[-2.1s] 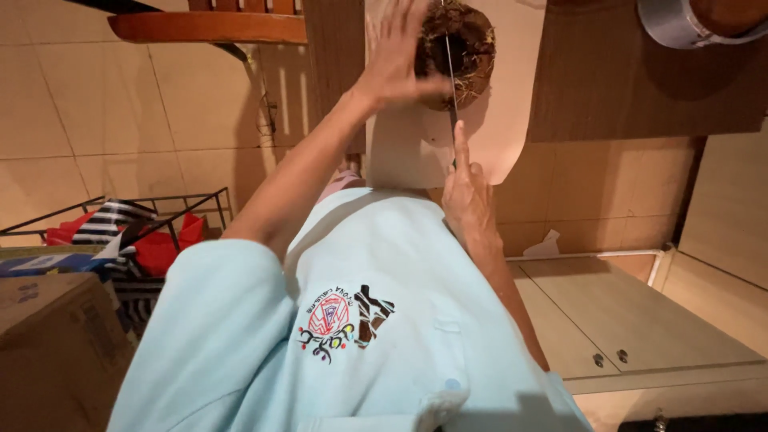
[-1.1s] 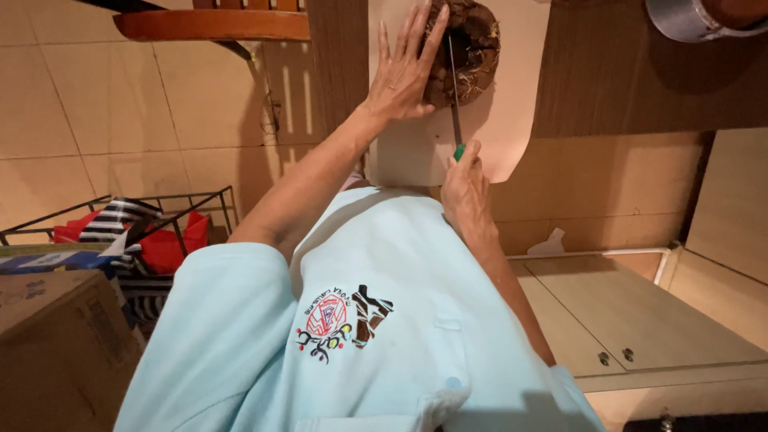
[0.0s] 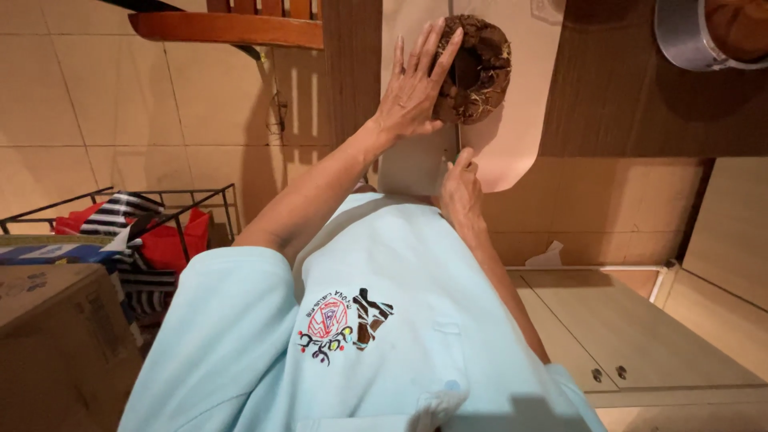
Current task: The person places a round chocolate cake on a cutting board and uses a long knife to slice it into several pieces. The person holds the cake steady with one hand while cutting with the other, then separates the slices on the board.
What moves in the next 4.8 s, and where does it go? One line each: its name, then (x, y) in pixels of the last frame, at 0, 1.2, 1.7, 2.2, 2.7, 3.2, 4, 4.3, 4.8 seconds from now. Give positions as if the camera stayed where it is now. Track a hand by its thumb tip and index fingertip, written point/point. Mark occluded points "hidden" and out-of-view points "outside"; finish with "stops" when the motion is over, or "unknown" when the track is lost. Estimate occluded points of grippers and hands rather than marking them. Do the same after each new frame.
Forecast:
long knife with green handle: (458, 130) (467, 104) (497, 106) (516, 113) (505, 110) (481, 111) stops
left hand: (442, 124)/(458, 36) (439, 124)/(452, 36) (444, 128)/(423, 30) (393, 131)/(404, 46) (423, 150)/(402, 78) (432, 155)/(403, 89) stops
right hand: (447, 163)/(460, 157) (460, 168)/(471, 162) (483, 184)/(491, 180) (497, 186)/(503, 187) (496, 191)/(502, 187) (485, 198)/(491, 191) (484, 198)/(489, 191) (484, 197)/(489, 191) (475, 195)/(483, 184)

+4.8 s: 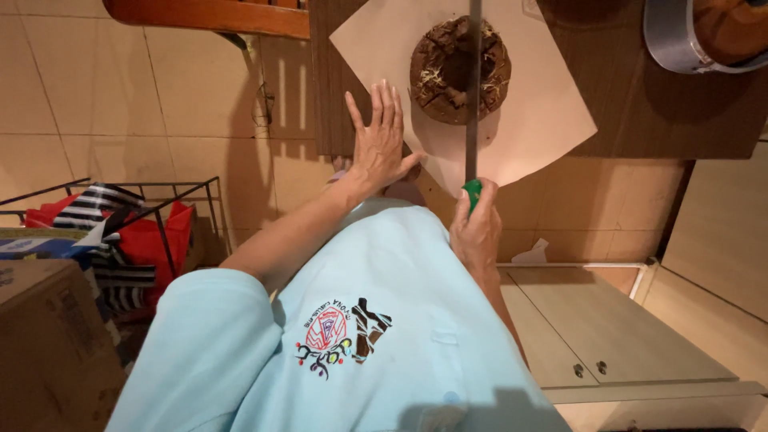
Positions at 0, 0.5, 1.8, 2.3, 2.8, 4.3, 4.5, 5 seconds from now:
long knife with green handle: (473, 106) (469, 103) (465, 107) (465, 107) (465, 107) (500, 132) (498, 140) (501, 152)
round chocolate ring cake: (461, 70) (461, 71) (461, 71) (461, 71) (461, 71) (461, 72) (461, 59) (463, 46)
left hand: (427, 156)/(397, 90) (431, 156)/(399, 95) (425, 113)/(406, 64) (465, 105)/(448, 20) (454, 92)/(429, 15) (427, 145)/(398, 50) (412, 124)/(400, 24) (440, 87)/(418, 24)
right hand: (465, 194)/(473, 184) (458, 188)/(469, 175) (457, 189)/(464, 181) (456, 190)/(463, 183) (459, 191)/(465, 183) (496, 223)/(513, 193) (502, 229)/(516, 202) (513, 239)/(523, 212)

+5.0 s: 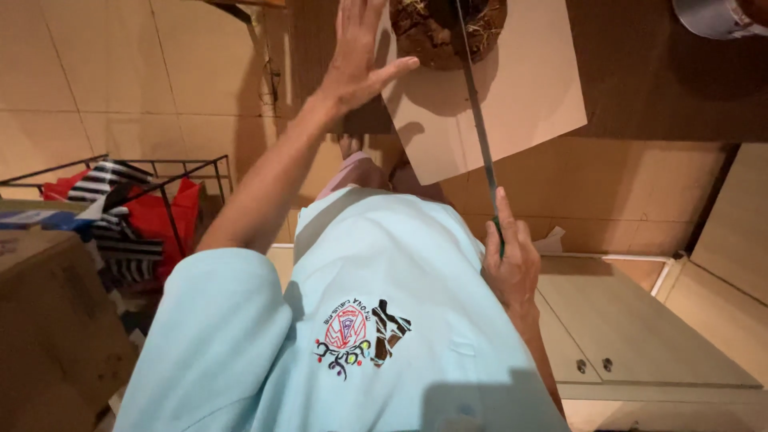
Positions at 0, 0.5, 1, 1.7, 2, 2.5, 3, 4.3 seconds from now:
long knife with green handle: (481, 130) (486, 113) (474, 104) (464, 100) (463, 98) (470, 101) (509, 94) (478, 112)
left hand: (420, 57)/outside (420, 84)/(421, 38) (409, 83)/(418, 36) (407, 82)/(418, 37) (409, 87)/(420, 39) (406, 90)/(419, 41) (397, 66)/(370, 2) (409, 74)/(374, 1)
right hand: (493, 225)/(502, 196) (496, 218)/(508, 187) (469, 213)/(483, 188) (468, 209)/(480, 184) (468, 208)/(480, 182) (473, 210)/(488, 184) (490, 207)/(507, 183) (498, 216)/(505, 185)

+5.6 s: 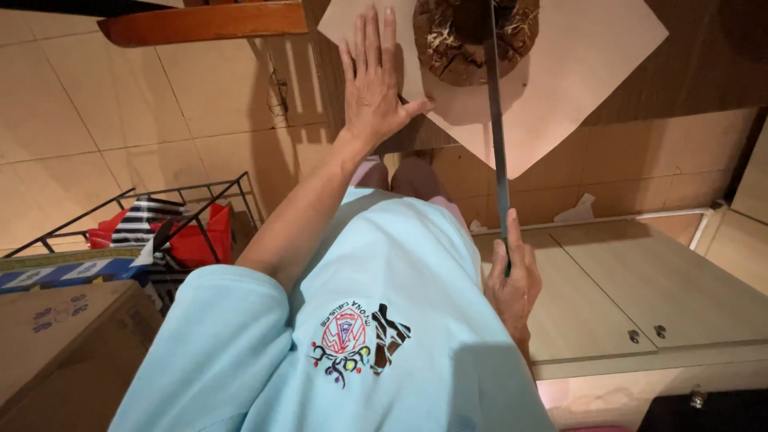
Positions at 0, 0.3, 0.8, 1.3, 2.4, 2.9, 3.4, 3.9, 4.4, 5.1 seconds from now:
long knife with green handle: (498, 134) (501, 134) (495, 131) (498, 132) (500, 133) (502, 132) (508, 136) (516, 145) stops
left hand: (446, 99)/(389, 21) (446, 101)/(395, 30) (458, 94)/(475, 36) (482, 86)/(472, 39) (474, 96)/(459, 20) (439, 77)/(469, 55) (447, 62)/(468, 52) (451, 70)/(463, 57) (453, 78)/(461, 53) (455, 80)/(465, 53)
right hand: (503, 242)/(514, 217) (510, 241)/(521, 215) (505, 245)/(517, 216) (511, 242)/(522, 214) (514, 243)/(524, 215) (517, 244)/(528, 215) (530, 252)/(537, 215) (544, 260)/(550, 215) (546, 261)/(552, 214) (552, 264)/(556, 212)

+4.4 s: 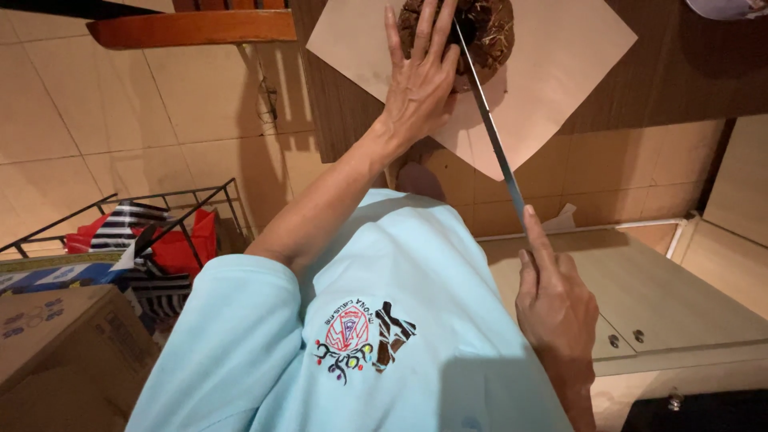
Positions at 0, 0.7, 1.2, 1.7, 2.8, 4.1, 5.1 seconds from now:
long knife with green handle: (496, 144) (496, 145) (495, 141) (497, 143) (497, 144) (489, 140) (471, 139)
right hand: (524, 259)/(528, 213) (528, 261)/(532, 211) (528, 255)/(531, 204) (523, 255)/(527, 206) (527, 254)/(530, 203) (514, 237)/(517, 191) (480, 214)/(488, 181)

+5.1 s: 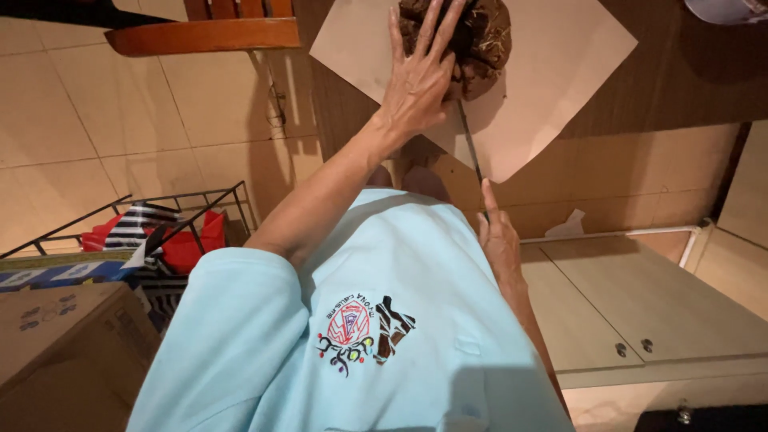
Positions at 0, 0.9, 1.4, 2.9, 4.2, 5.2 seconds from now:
long knife with green handle: (470, 144) (482, 157) (500, 177) (497, 179) (537, 217) (465, 168)
left hand: (437, 95)/(444, 71) (476, 95)/(464, 64) (469, 97)/(456, 66) (428, 131)/(429, 100) (418, 90)/(444, 64) (437, 99)/(442, 60)
right hand: (479, 218)/(487, 186) (494, 223)/(499, 191) (523, 251)/(531, 221) (537, 262)/(541, 237) (573, 304)/(581, 280) (465, 270)/(478, 237)

